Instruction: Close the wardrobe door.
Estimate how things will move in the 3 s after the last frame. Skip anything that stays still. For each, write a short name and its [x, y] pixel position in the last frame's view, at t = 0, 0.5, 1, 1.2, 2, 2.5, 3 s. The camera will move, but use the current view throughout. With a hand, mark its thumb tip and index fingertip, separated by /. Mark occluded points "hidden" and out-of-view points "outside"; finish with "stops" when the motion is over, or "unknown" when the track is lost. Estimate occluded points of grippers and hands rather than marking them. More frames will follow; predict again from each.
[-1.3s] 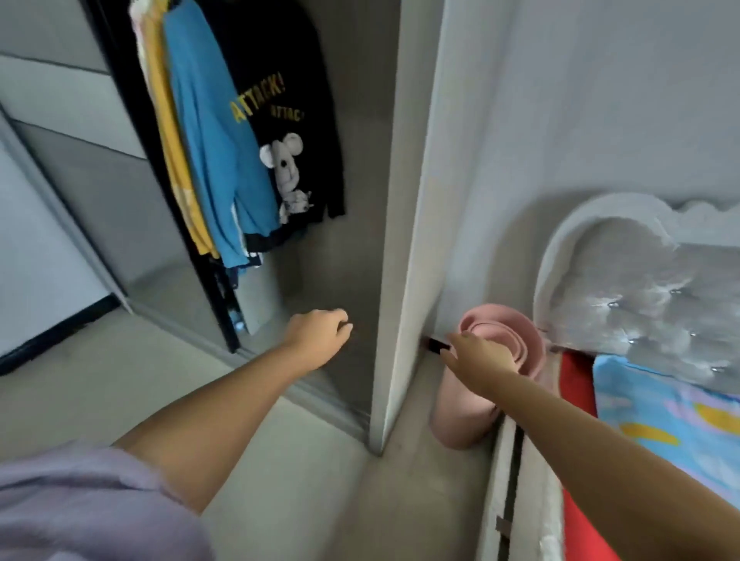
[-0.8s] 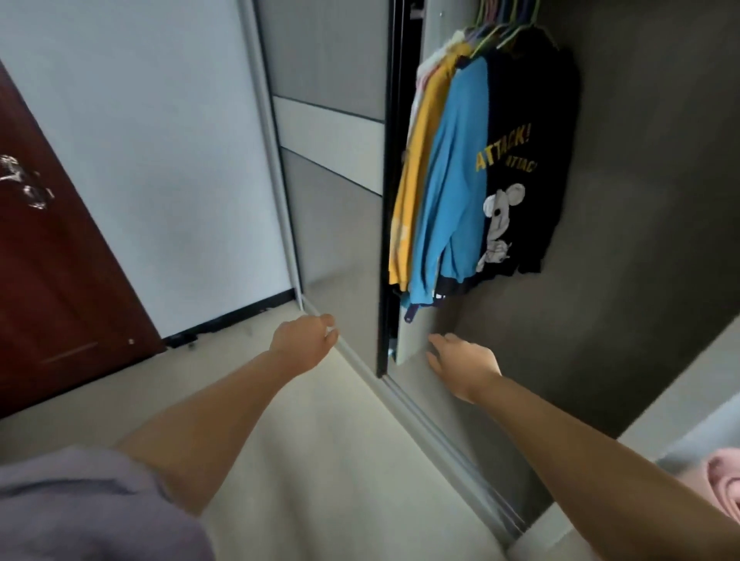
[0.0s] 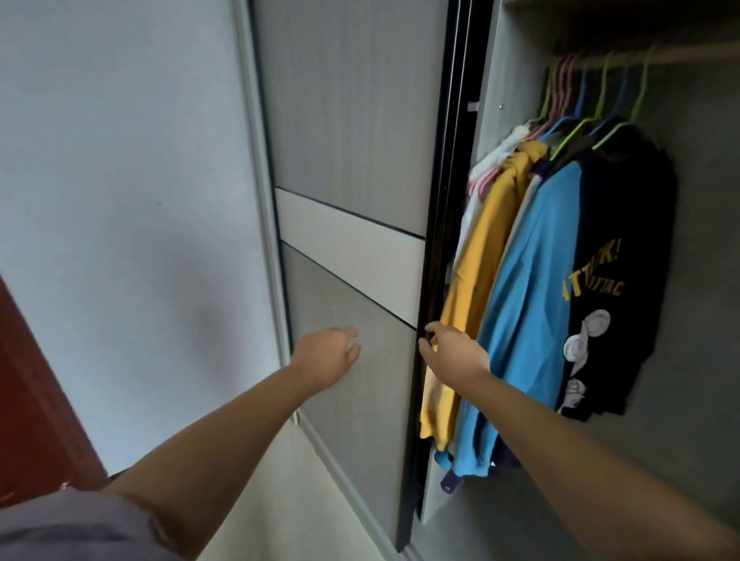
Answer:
gray sliding wardrobe door with white stripe: [353, 254] [350, 219] [358, 220] [368, 219] [482, 216] [593, 226] [691, 274]
left hand: [356, 341]/[355, 332] [406, 245]/[429, 197] [424, 251]/[441, 203] [439, 255]/[460, 204] [502, 310]/[532, 249] [645, 373]/[718, 305] outside
right hand: [423, 336]/[429, 324] [428, 261]/[450, 255] [433, 262]/[453, 259] [456, 274]/[476, 273] [626, 339]/[691, 282] outside outside

